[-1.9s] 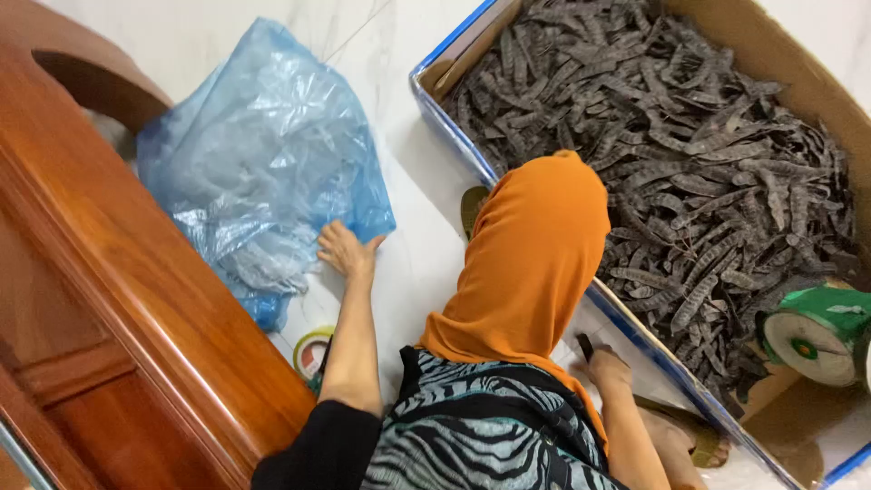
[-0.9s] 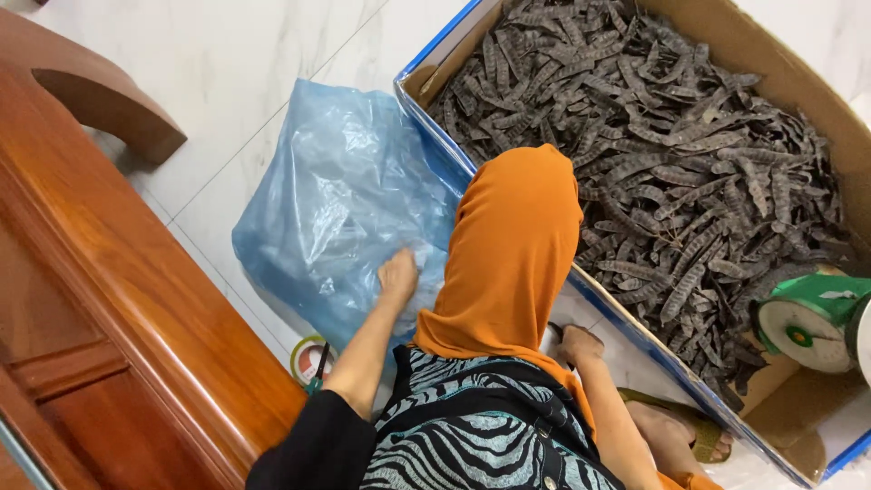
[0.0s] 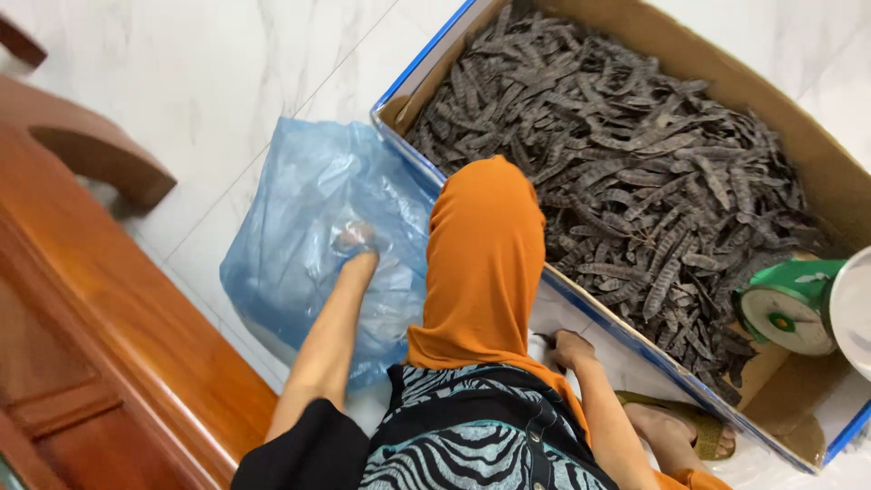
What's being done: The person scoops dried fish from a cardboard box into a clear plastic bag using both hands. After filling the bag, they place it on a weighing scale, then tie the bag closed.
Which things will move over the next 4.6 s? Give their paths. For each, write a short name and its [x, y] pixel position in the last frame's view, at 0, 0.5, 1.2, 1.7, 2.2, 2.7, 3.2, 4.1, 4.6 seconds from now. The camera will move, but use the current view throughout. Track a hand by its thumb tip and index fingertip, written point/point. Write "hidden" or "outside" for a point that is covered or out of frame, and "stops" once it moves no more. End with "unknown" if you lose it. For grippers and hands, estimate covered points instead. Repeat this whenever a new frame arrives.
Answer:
large blue plastic bag: [327, 245] [367, 251] stops
small clear plastic bag: [354, 240] [397, 237] [749, 309] [690, 334] [644, 323] [678, 293] [608, 267] [581, 254] [594, 178]
dark dried fish piece: [544, 339] [542, 296] hidden hidden [708, 316] [689, 306] [635, 295] hidden hidden
left hand: [372, 233]/[371, 231] [404, 206]/[427, 193] [712, 260]/[736, 273] [710, 344]/[740, 330] [661, 310]/[676, 270] [646, 284]/[651, 282] [607, 217]/[614, 200] [618, 216]/[598, 201] [576, 105]/[586, 94]
right hand: [553, 356]/[553, 344] [537, 306]/[531, 296] [794, 356]/[842, 321] [708, 306]/[712, 302] [686, 299]/[681, 301] [682, 310]/[709, 290] [616, 311]/[656, 269] [575, 295]/[615, 273] [732, 299]/[725, 289]

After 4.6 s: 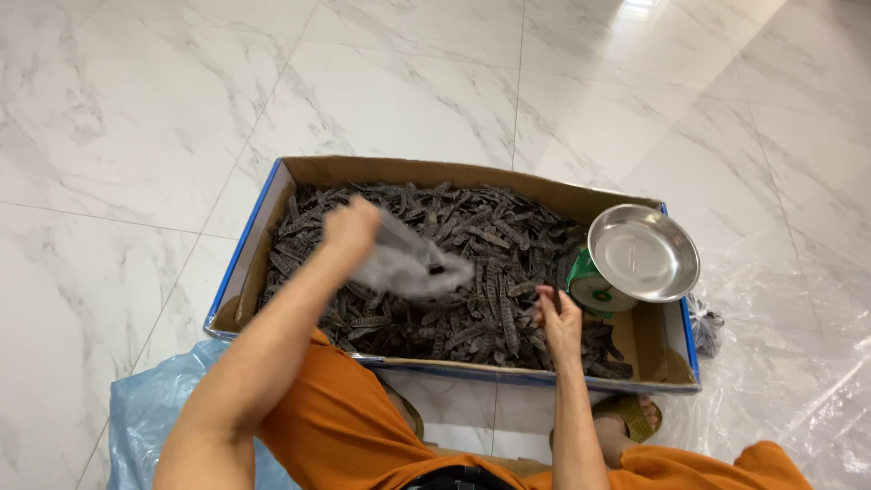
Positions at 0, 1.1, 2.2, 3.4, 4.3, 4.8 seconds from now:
small clear plastic bag: [408, 264] [376, 236] [374, 261] [427, 274] [456, 299] [465, 295]
handful of dark dried fish: hidden hidden [532, 301] [505, 287] [471, 296] hidden
left hand: [361, 226]/[365, 215] [325, 225]/[332, 218] [331, 232]/[337, 225] [385, 255]/[403, 238] [432, 296]/[446, 235] [446, 328]/[456, 271]
right hand: [541, 293]/[535, 288] [505, 344]/[526, 345] [524, 304]/[528, 302] [501, 302]/[505, 285] [459, 304]/[463, 291] [442, 284]/[450, 274]

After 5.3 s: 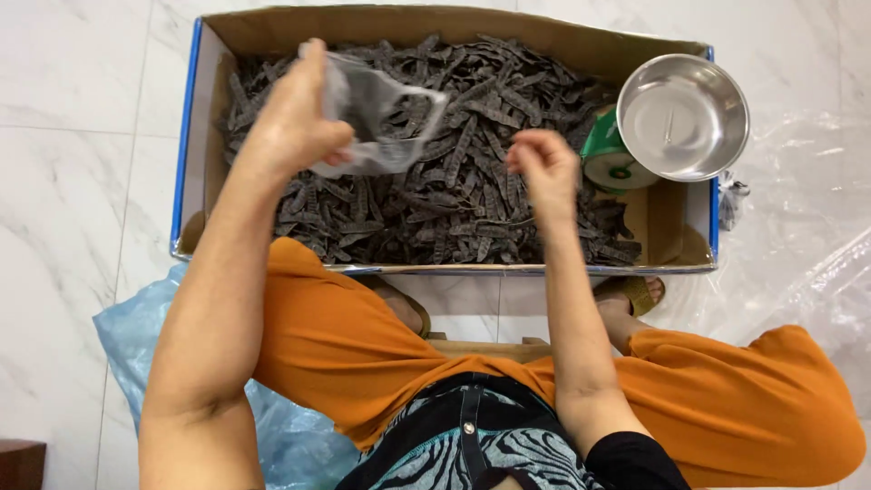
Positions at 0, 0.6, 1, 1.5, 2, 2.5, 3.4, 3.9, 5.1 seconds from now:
small clear plastic bag: [374, 116] [371, 116] [397, 136] [430, 171] [411, 174] [418, 168] [410, 171] stops
handful of dark dried fish: hidden [439, 193] [497, 213] [474, 126] [432, 163] [426, 172] hidden hidden hidden
left hand: [342, 136]/[324, 53] [330, 135]/[300, 44] [366, 139]/[341, 47] [410, 180]/[403, 99] [377, 171]/[364, 92] [353, 175]/[380, 140] [347, 163]/[358, 118] stops
right hand: [517, 151]/[512, 143] [449, 217]/[459, 174] [535, 187]/[531, 186] [478, 162]/[478, 138] [448, 186]/[456, 175] [496, 162]/[488, 156] [494, 227]/[489, 220] [473, 254]/[489, 226] [521, 202]/[527, 197]

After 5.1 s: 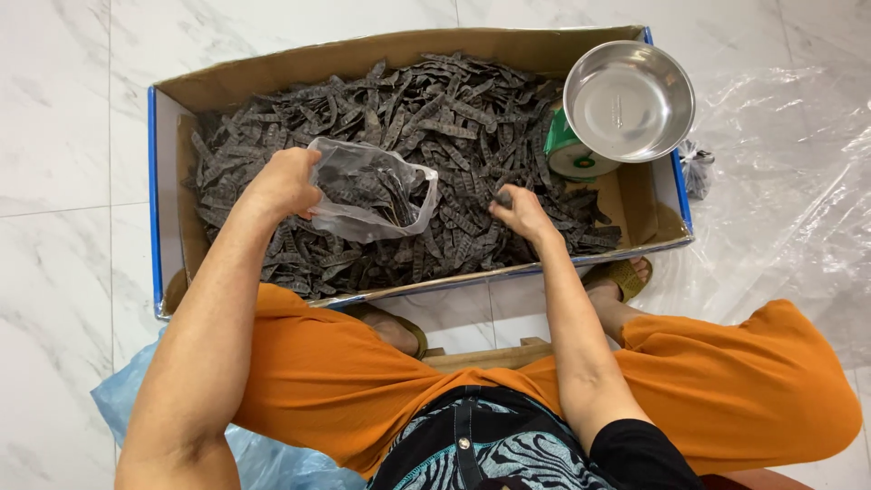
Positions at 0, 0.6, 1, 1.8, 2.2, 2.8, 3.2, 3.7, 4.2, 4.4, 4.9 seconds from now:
handful of dark dried fish: [501, 197] [477, 179] [522, 150] [404, 111] [369, 185] hidden hidden hidden hidden hidden hidden
left hand: [310, 196]/[316, 152] [307, 196]/[316, 151] [321, 197]/[330, 152] [341, 203]/[342, 157] [328, 198]/[326, 157] [322, 207]/[325, 166] [320, 201]/[328, 164] [322, 198]/[328, 171] [323, 201]/[329, 170] [323, 202]/[328, 175] [323, 202]/[325, 177]
right hand: [490, 208]/[496, 202] [470, 198]/[488, 186] [506, 176]/[503, 170] [376, 144]/[370, 132] [395, 214]/[384, 183] [376, 223]/[340, 203] [460, 199]/[463, 190] [455, 255]/[454, 241] [477, 204]/[501, 196] [468, 222]/[498, 210] [490, 222]/[502, 205]

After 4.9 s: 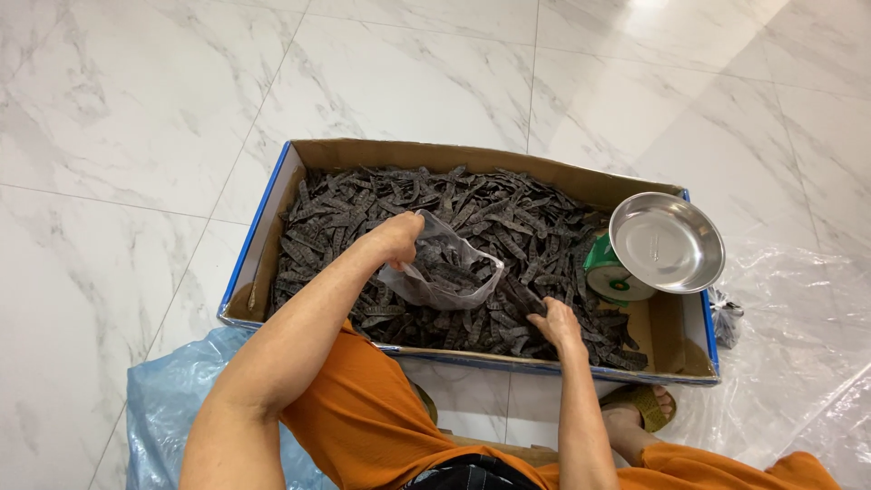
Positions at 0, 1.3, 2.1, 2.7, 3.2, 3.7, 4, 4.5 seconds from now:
small clear plastic bag: [442, 264] [442, 264] [445, 267] [443, 265] [448, 269] [441, 235] [419, 216] [461, 240]
handful of dark dried fish: [525, 298] [501, 309] [515, 230] [430, 257] hidden hidden hidden hidden
left hand: [403, 257]/[409, 238] [400, 257]/[409, 241] [417, 264]/[427, 235] [407, 258]/[418, 202] [401, 259]/[416, 237] [406, 216]/[414, 183] [402, 196]/[401, 157] [429, 226]/[436, 195]
right hand: [530, 318]/[543, 306] [497, 337]/[507, 307] [507, 221]/[502, 230] [425, 283]/[433, 239] [523, 254]/[529, 242] [477, 231]/[449, 203] [476, 263]/[474, 247] [520, 289]/[522, 266]

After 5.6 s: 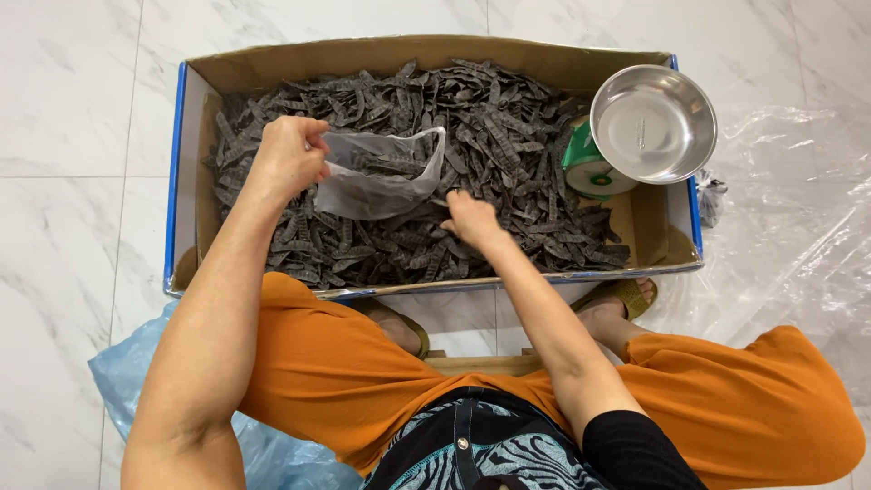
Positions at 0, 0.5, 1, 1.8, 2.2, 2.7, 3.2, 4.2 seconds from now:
small clear plastic bag: [378, 174] [375, 171] [372, 183] [380, 190] [376, 179] [378, 198] [366, 202] [362, 179]
handful of dark dried fish: hidden hidden hidden [478, 239] [482, 172] [379, 200] hidden hidden
left hand: [312, 154]/[327, 122] [314, 153]/[324, 122] [321, 162]/[328, 131] [330, 159]/[351, 135] [339, 162]/[359, 119] [355, 168]/[366, 122] [325, 181]/[335, 139] [293, 168]/[307, 140]
right hand: [447, 224]/[457, 207] [470, 209]/[469, 203] [442, 232]/[437, 218] [498, 233]/[495, 231] [470, 201]/[473, 191] [365, 201]/[358, 167] [397, 189]/[411, 146] [426, 255]/[430, 226]

